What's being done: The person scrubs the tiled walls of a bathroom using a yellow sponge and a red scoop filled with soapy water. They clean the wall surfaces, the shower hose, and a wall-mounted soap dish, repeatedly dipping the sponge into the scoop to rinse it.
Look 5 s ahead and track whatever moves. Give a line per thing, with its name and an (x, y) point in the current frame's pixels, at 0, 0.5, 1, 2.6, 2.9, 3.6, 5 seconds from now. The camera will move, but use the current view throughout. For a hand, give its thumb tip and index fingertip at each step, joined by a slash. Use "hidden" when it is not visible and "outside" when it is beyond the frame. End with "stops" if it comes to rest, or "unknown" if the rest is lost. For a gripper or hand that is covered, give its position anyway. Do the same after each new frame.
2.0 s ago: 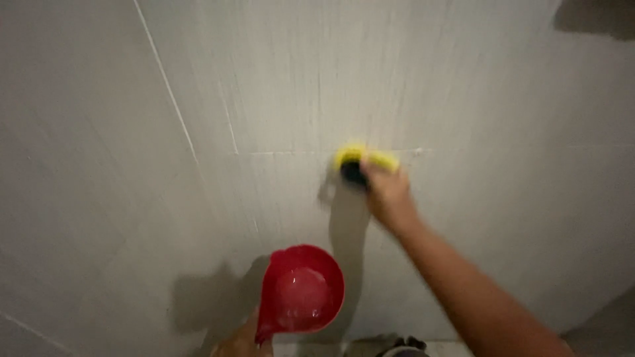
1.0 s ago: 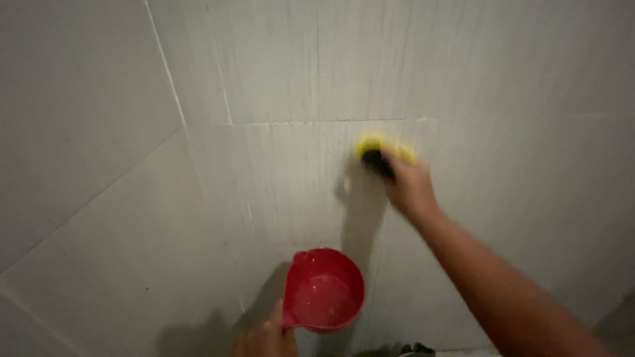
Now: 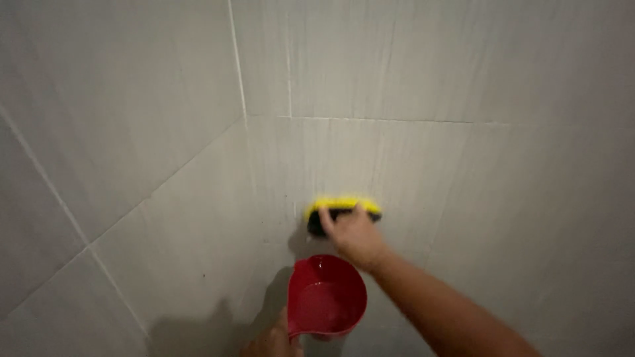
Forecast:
black scrub brush with yellow bristles: (341, 213) (393, 132) (375, 210) (251, 155) (275, 215) (313, 254) (377, 231)
red plastic water scoop: hidden hidden (314, 301) hidden hidden (286, 304) (340, 290)
right hand: (345, 229)/(325, 205) (385, 157)/(384, 137) (379, 220)/(371, 204) (262, 182)/(260, 147) (276, 230)/(255, 209) (313, 261)/(295, 246) (382, 237)/(377, 225)

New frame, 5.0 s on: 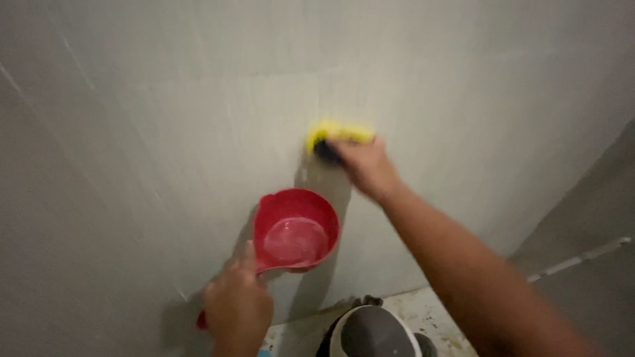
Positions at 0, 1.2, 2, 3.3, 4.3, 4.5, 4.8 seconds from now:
black scrub brush with yellow bristles: (336, 144) outside outside hidden hidden hidden hidden
red plastic water scoop: (296, 231) outside outside hidden hidden hidden hidden
left hand: (250, 271)/(242, 241) outside outside unknown
right hand: (343, 151)/(335, 136) outside unknown

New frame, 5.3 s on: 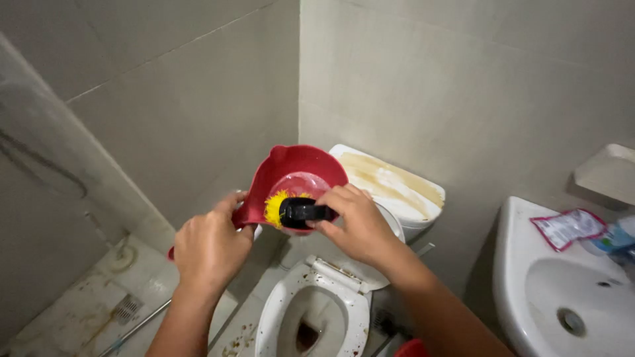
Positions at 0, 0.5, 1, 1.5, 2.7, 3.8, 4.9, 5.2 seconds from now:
black scrub brush with yellow bristles: (296, 212) (274, 200) (257, 116) (371, 83) (422, 140) (421, 152) (390, 149) (388, 136)
red plastic water scoop: (298, 186) (134, 142) hidden hidden (456, 83) (457, 112) (408, 127) (409, 115)
left hand: (250, 226)/(243, 194) (230, 212)/(224, 175) (202, 164)/(203, 116) (288, 152)/(299, 117) (366, 167)/(369, 140) (376, 179)/(377, 153) (365, 177)/(360, 157) (364, 173)/(353, 142)
right hand: (315, 227)/(319, 214) (283, 195)/(289, 187) (272, 140)/(279, 106) (377, 45)/(381, 70) (420, 137)/(420, 140) (420, 151)/(423, 154) (388, 157)/(395, 150) (387, 145)/(394, 140)

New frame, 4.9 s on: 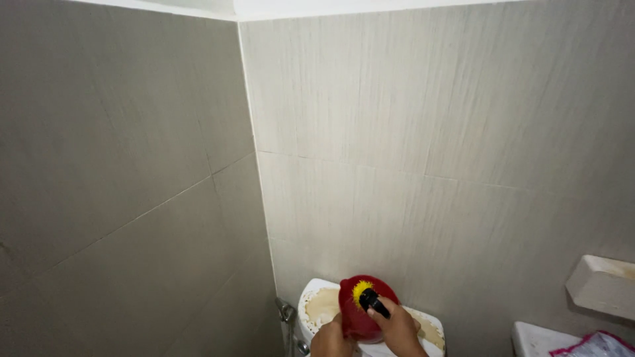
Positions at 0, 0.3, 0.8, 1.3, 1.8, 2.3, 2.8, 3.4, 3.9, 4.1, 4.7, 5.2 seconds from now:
black scrub brush with yellow bristles: (370, 299) (365, 287) (290, 289) (142, 244) (72, 154) (109, 238) (82, 253) (119, 240) (122, 238) (123, 255) (135, 226) (154, 201)
red plastic water scoop: (364, 308) (359, 303) (331, 331) stops
left hand: (351, 337)/(343, 313) (348, 335)/(332, 300) outside/(224, 331) outside/(156, 338) outside/(149, 339) (149, 347)/(138, 328) (156, 348)/(139, 312) (153, 341)/(136, 303) outside/(136, 317) (148, 356)/(134, 320) (150, 346)/(137, 296) (68, 280)/(94, 236)
right hand: (370, 309)/(377, 298) (366, 298)/(372, 289) (293, 287)/(295, 279) (138, 263)/(150, 237) (94, 171)/(66, 156) (114, 247)/(86, 244) (65, 255)/(39, 255) (126, 252)/(96, 241) (124, 247)/(102, 236) (135, 262)/(108, 252) (129, 244)/(118, 221) (140, 224)/(151, 187)

